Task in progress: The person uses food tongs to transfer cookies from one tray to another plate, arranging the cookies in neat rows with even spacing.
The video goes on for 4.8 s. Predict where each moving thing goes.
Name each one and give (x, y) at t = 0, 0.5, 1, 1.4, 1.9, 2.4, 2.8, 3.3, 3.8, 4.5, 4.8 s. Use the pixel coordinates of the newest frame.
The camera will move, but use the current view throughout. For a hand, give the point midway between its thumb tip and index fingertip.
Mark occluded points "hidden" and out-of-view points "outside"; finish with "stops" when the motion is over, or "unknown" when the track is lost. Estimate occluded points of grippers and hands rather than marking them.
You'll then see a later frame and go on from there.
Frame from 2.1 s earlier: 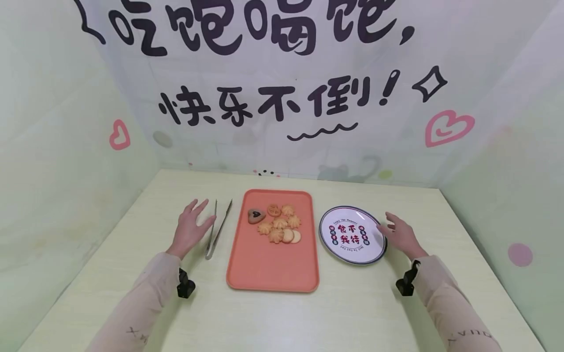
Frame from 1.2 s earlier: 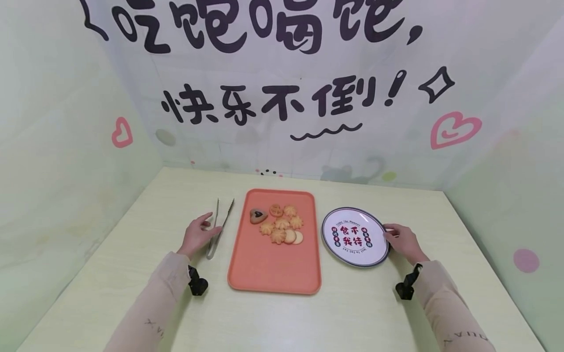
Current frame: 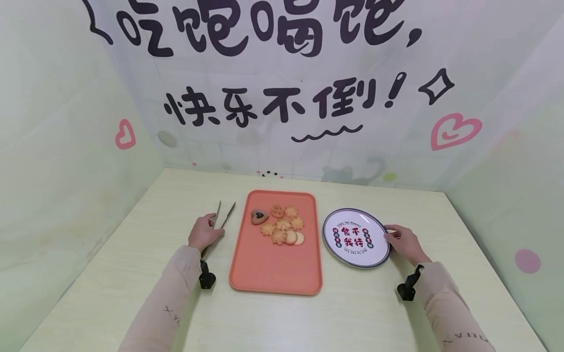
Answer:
metal food tongs: (218, 228) (217, 227) (214, 225) (217, 227) (234, 233) (244, 236) (248, 236) stops
left hand: (218, 223) (217, 226) (215, 224) (221, 225) (238, 232) (248, 235) stops

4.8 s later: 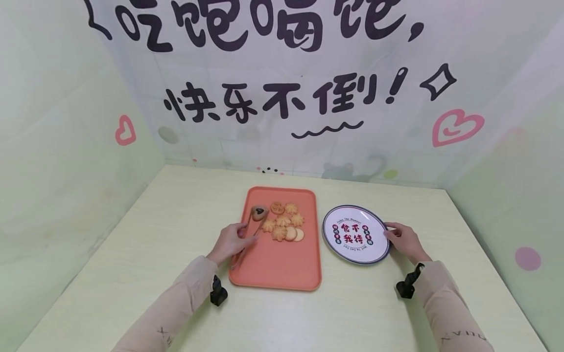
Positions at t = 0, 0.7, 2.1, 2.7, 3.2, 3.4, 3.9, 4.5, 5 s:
metal food tongs: (248, 235) (240, 232) (242, 235) (242, 235) (243, 233) (243, 232) (244, 231) (244, 227) (241, 225)

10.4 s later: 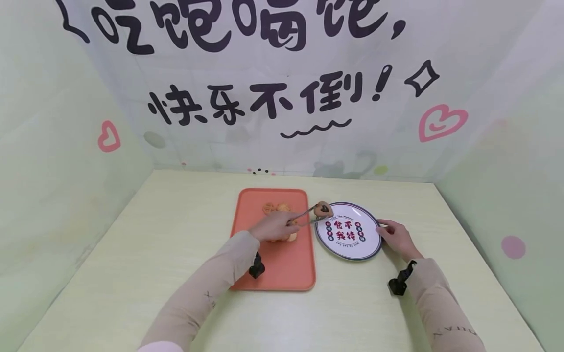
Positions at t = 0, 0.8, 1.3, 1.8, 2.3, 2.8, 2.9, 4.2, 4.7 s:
metal food tongs: (299, 221) (336, 222) (337, 221) (336, 219) (331, 221) (328, 218) (328, 219) (335, 218) (342, 222)
brown heart-shaped cookie with dark center: (323, 210) (356, 216) (357, 216) (357, 214) (356, 216) (351, 213) (351, 214) (360, 218) (362, 219)
left hand: (303, 223) (338, 225) (341, 224) (340, 221) (333, 225) (329, 222) (330, 222) (336, 220) (344, 227)

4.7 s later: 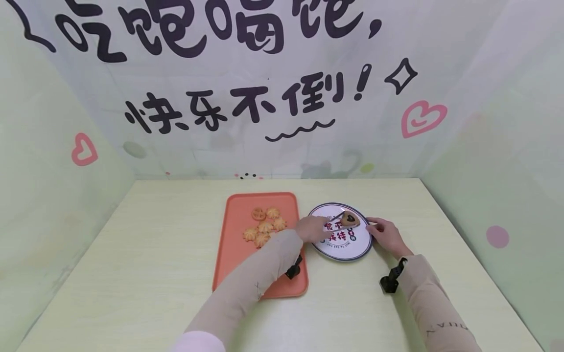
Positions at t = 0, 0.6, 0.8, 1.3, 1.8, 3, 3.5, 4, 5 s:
left hand: (333, 227) (339, 229) (338, 232) (340, 238) (332, 232) stops

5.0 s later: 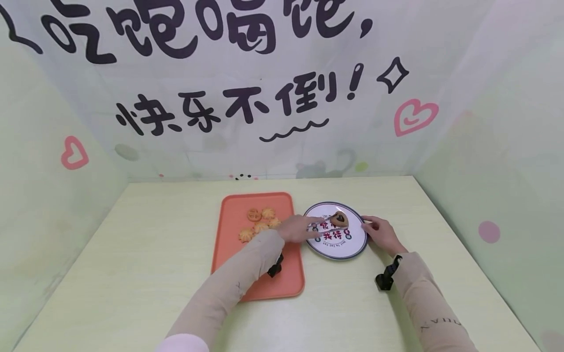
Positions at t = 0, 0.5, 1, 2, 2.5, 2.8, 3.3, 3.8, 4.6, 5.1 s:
metal food tongs: (316, 227) (315, 227) (317, 226) (320, 224) (318, 219) (320, 219) (319, 218) (316, 221) (308, 218) (307, 218)
left hand: (325, 228) (324, 226) (326, 226) (329, 227) (326, 220) (327, 219) (326, 218) (324, 221) (316, 219) (315, 219)

